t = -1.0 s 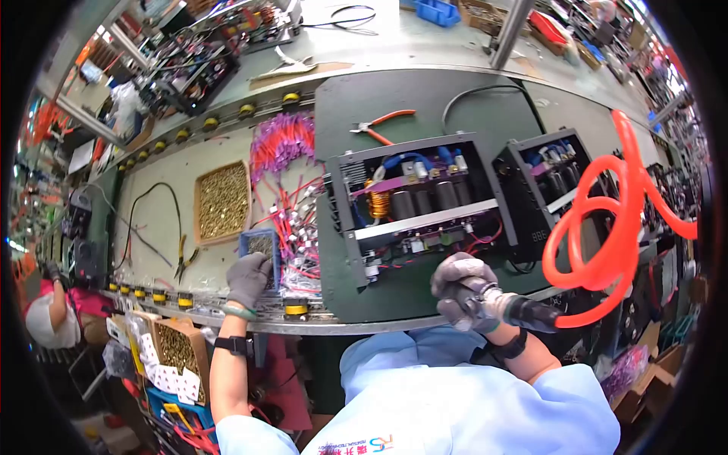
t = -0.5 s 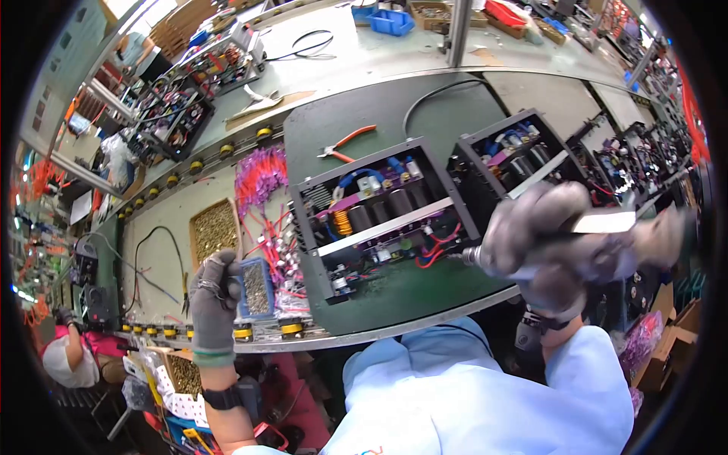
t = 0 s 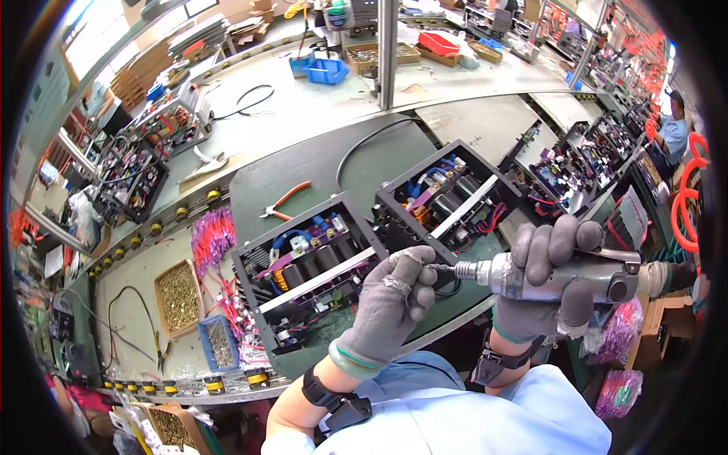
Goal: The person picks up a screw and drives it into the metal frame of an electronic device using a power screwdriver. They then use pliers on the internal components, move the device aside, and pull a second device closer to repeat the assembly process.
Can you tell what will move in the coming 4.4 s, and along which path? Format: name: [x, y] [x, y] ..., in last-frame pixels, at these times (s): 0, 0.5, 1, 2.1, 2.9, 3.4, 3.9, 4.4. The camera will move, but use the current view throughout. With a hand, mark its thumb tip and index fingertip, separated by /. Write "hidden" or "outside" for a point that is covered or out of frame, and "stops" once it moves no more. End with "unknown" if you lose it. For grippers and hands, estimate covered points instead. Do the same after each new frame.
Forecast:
pneumatic screwdriver: [563, 276] [576, 276] [586, 193] [516, 146] [513, 151] [474, 134] [480, 155] [470, 175]
small screw: [432, 266] [450, 263] hidden hidden hidden hidden hidden hidden
left hand: [409, 254]/[425, 254] [434, 246]/[451, 264] [430, 242]/[410, 223] [444, 235]/[395, 194] [447, 244]/[411, 199] [450, 241]/[416, 225] [453, 249]/[415, 225] [444, 276]/[412, 247]
right hand: [584, 300]/[588, 218] [572, 317]/[591, 252] [572, 208]/[551, 150] [463, 169]/[467, 133] [464, 171]/[467, 141] [433, 169]/[437, 141] [439, 182]/[441, 148] [429, 205]/[435, 157]

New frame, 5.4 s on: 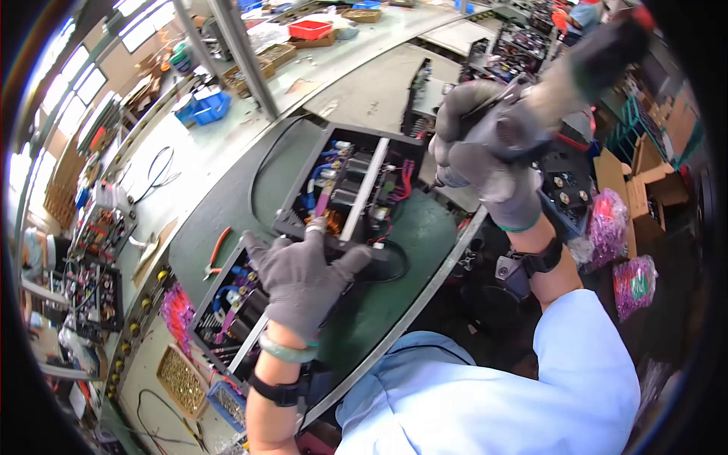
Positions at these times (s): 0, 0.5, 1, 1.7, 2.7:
pneumatic screwdriver: [518, 123] [443, 161] [403, 212] [401, 210] [420, 198]
orange-handled pliers: [216, 258] [216, 258] [216, 258] [192, 312] [168, 380]
black open-frame electronic device: [353, 191] [354, 193] [304, 263] [318, 267] [338, 249]
dark green work pallet: [301, 233] [290, 230] [254, 287] [268, 293] [268, 293]
left hand: [360, 253]/[319, 222] [326, 234]/[315, 247] [161, 332]/[151, 317] [182, 331]/[177, 321] [169, 394]/[166, 402]
right hand: [453, 150]/[452, 102] [442, 161]/[433, 157] [377, 239]/[379, 216] [374, 226]/[380, 207] [408, 222]/[407, 210]

